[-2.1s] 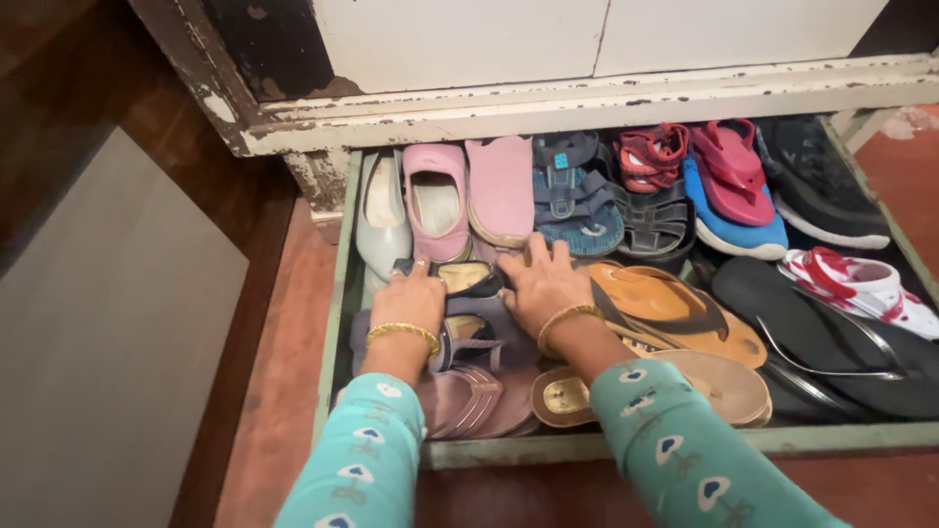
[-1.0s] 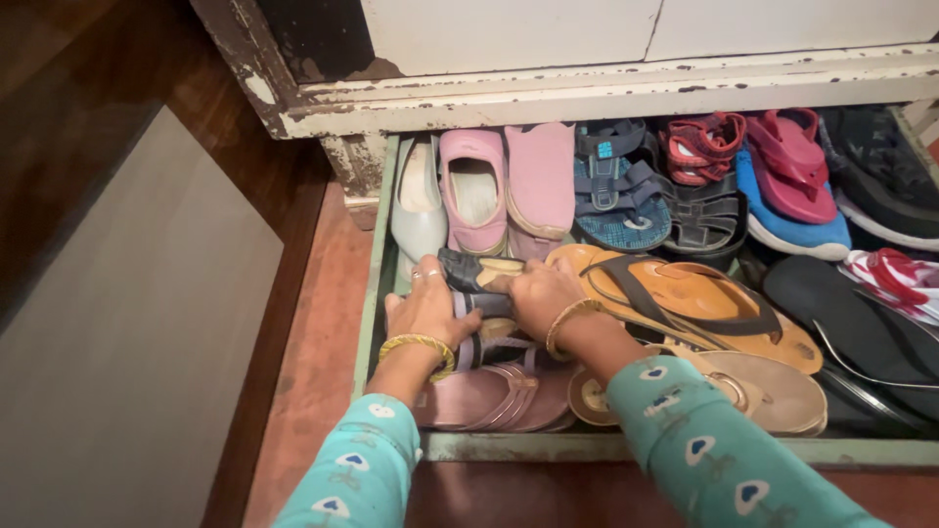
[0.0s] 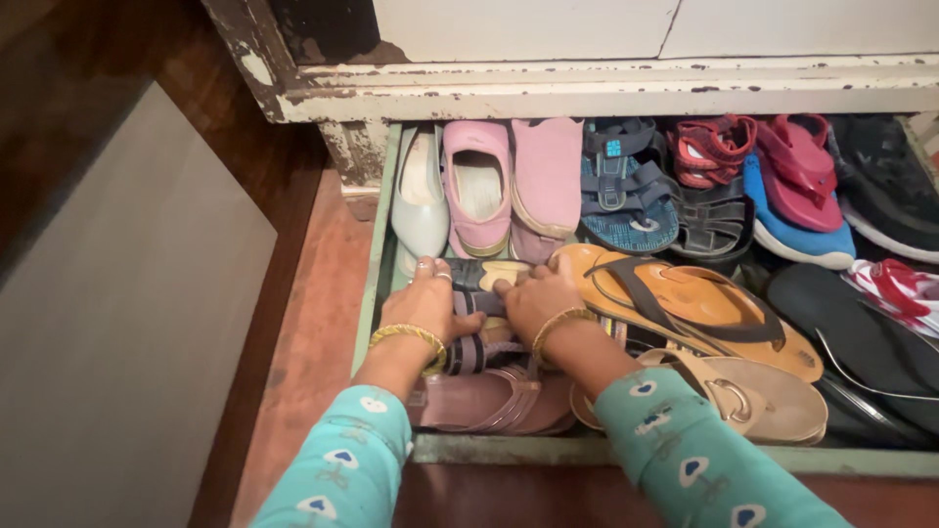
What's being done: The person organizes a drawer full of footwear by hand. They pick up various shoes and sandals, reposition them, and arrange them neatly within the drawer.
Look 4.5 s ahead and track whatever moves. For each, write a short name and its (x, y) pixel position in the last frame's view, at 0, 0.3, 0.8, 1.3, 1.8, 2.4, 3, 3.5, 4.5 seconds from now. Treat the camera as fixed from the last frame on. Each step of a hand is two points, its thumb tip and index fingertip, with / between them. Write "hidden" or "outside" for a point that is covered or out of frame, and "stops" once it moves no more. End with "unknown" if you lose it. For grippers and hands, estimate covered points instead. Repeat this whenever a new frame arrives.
small black flat shoe with tan insole: (490, 333) (490, 333) (490, 333) (457, 333) (435, 327) (361, 275) (404, 310) (406, 315) (413, 314)
left hand: (482, 324)/(436, 260) (482, 324)/(436, 267) (433, 292)/(429, 267) (425, 331)/(409, 300) (416, 302)/(400, 280) (385, 255)/(321, 243) (428, 356)/(399, 287) (409, 367)/(406, 282) (425, 351)/(414, 257)
right hand: (514, 301)/(505, 291) (509, 306)/(498, 289) (518, 301)/(504, 271) (499, 325)/(497, 295) (513, 322)/(507, 302) (524, 320)/(512, 308) (524, 320)/(512, 307) (524, 322)/(508, 304) (517, 317)/(504, 313)

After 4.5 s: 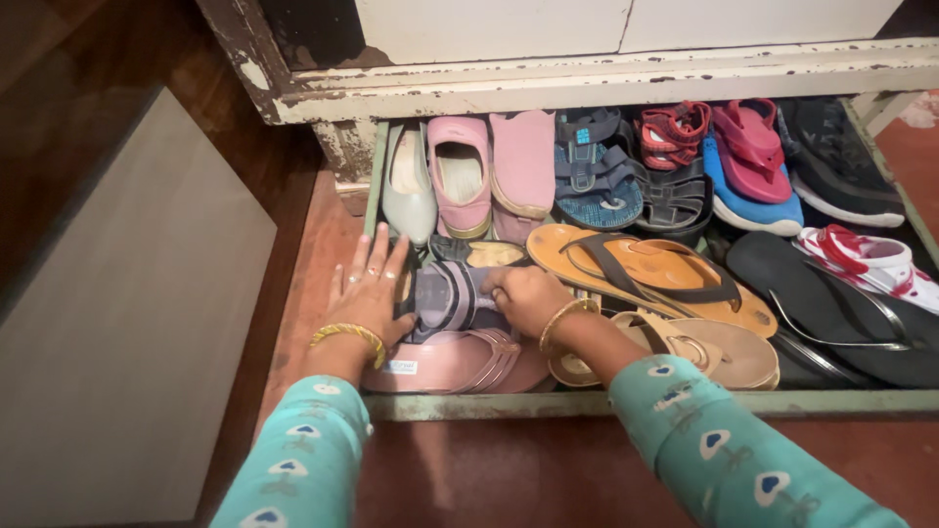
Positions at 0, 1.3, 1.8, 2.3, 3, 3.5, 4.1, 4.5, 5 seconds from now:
small black flat shoe with tan insole: (399, 286) (397, 282) (391, 263) (386, 294) stops
tan sandal with gold ring buckle: (666, 352) (666, 352) (666, 352) (666, 352) (666, 352) (639, 351) (651, 354) (656, 358) (661, 370)
left hand: (413, 324)/(399, 238) (415, 310)/(395, 255) (415, 315)/(400, 258) (509, 299)/(499, 253) (517, 302)/(498, 259) (634, 333)/(614, 298) (640, 363)/(630, 318) (649, 339)/(634, 322) (664, 322)/(645, 318)
right hand: (496, 291)/(485, 288) (428, 358)/(433, 271) (428, 348)/(432, 258) (474, 338)/(485, 272) (485, 348)/(491, 280) (644, 347)/(645, 318) (642, 378)/(663, 319) (642, 376)/(672, 327) (654, 370)/(695, 310)

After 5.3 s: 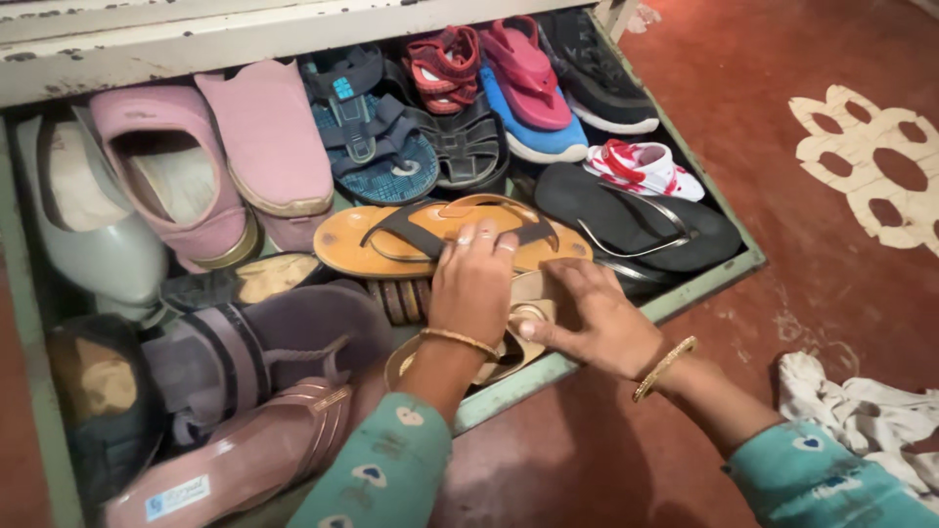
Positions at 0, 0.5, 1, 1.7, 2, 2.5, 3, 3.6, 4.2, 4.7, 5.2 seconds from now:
orange flip-flop with dark straps: (450, 238) (454, 236) (455, 231) (465, 233) (462, 234) (464, 231) (457, 229) (456, 228) (471, 221) (460, 223) (451, 228)
tan sandal with gold ring buckle: (514, 334) (504, 321) (497, 321) (490, 333) (504, 325) (508, 319) (508, 319) (508, 319) (508, 319) (507, 318) (513, 312)
left hand: (504, 265)/(507, 244) (480, 236)/(510, 192) (469, 238)/(479, 205) (463, 257)/(482, 215) (467, 262)/(483, 220) (464, 264)/(481, 216) (506, 274)/(501, 218) (468, 251)/(464, 223) (556, 300)/(498, 231) (541, 327)/(455, 277) (533, 323)/(489, 254)
right hand: (526, 331)/(551, 265) (529, 320)/(545, 261) (527, 313)/(568, 257) (551, 298)/(564, 275) (563, 295)/(571, 268) (572, 235)/(606, 195) (570, 257)/(581, 216) (566, 249)/(586, 219) (570, 244)/(588, 212) (565, 246)/(580, 212) (563, 238)/(571, 224)

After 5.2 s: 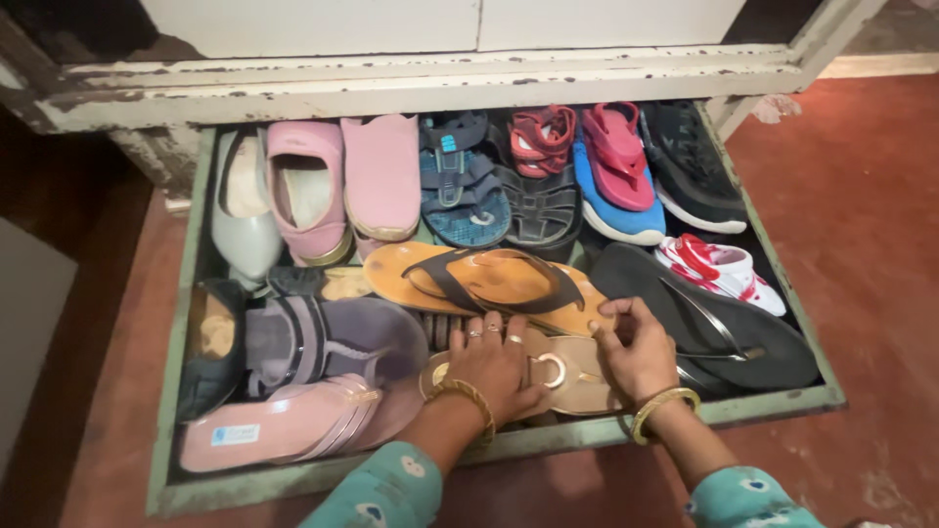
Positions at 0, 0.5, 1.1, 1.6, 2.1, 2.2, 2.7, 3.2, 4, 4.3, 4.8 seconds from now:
orange flip-flop with dark straps: (489, 287) (478, 287) (482, 284) (482, 283) (484, 285) (486, 286) (477, 286) (469, 290) stops
black flip-flop with silver straps: (703, 318) (703, 318) (703, 318) (703, 318) (703, 318) (703, 318) (703, 318) (698, 325) (680, 311) (676, 315) (684, 319)
left hand: (542, 395)/(520, 319) (540, 357)/(465, 257) (533, 371)/(490, 289) (505, 404)/(505, 299) (505, 403)/(508, 301) (503, 403)/(507, 302) (505, 324)/(511, 294) (613, 280)/(601, 246) (611, 282)/(610, 239) (610, 287)/(607, 247) (613, 280)/(603, 249)
right hand: (593, 323)/(607, 312) (585, 319)/(610, 316) (549, 341)/(555, 337) (558, 338)/(566, 333) (552, 347)/(563, 331) (553, 346)/(565, 331) (591, 330)/(608, 299) (686, 349)/(736, 308) (712, 315)/(720, 294) (706, 330)/(711, 306) (658, 293)/(665, 272)

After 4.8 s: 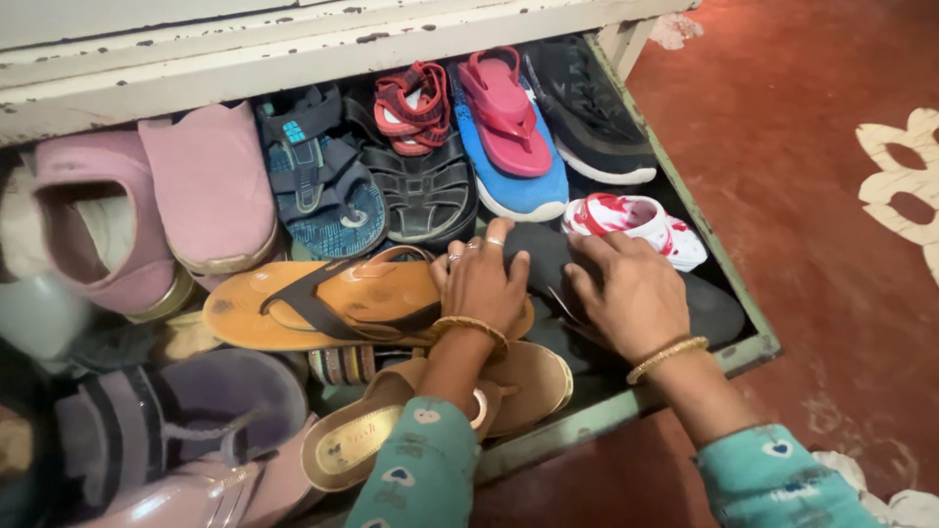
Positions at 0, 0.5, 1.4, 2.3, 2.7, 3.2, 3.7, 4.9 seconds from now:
black flip-flop with silver straps: (609, 286) (612, 288) (613, 291) (619, 305) stops
left hand: (525, 259)/(510, 225) (518, 264)/(498, 230) (520, 244)/(498, 238) (553, 293)/(545, 263) (553, 308)/(552, 269) (544, 310)/(549, 240) (556, 333)/(550, 259) (559, 344)/(555, 262)
right hand: (571, 269)/(576, 242) (579, 253)/(584, 247) (560, 318)/(576, 237) (539, 298)/(558, 263) (551, 341)/(569, 245) (574, 346)/(598, 258) (570, 358)/(601, 255) (588, 302)/(613, 253)

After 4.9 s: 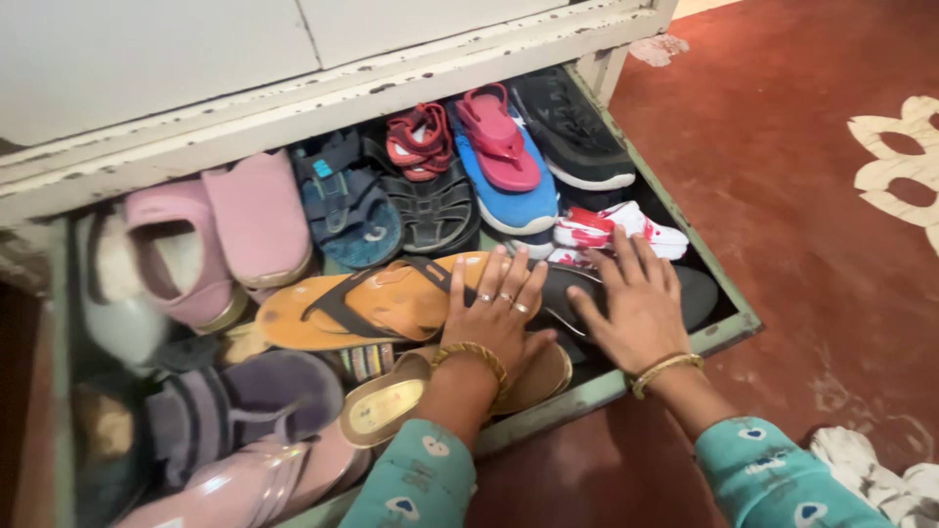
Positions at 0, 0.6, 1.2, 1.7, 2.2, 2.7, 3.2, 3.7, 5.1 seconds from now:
orange flip-flop with dark straps: (396, 302) (396, 302) (369, 322) (394, 313) stops
pink slip-on shoe: (258, 217) (258, 217) (258, 217) (258, 217) (258, 217) (222, 211) (243, 224) (260, 231) (261, 205)
left hand: (551, 335)/(540, 262) (324, 360)/(286, 291) (304, 352)/(258, 295) (286, 353)/(230, 295) (239, 338)/(189, 285) (236, 321)/(199, 278) (231, 309)/(209, 275) (236, 342)/(229, 300) (281, 305)/(260, 288)
right hand: (573, 295)/(593, 251) (541, 299)/(576, 243) (353, 302)/(372, 264) (331, 334)/(342, 268) (280, 300)/(268, 234) (252, 270)/(208, 250) (265, 308)/(254, 288) (266, 267)/(266, 244) (210, 240)/(204, 202)

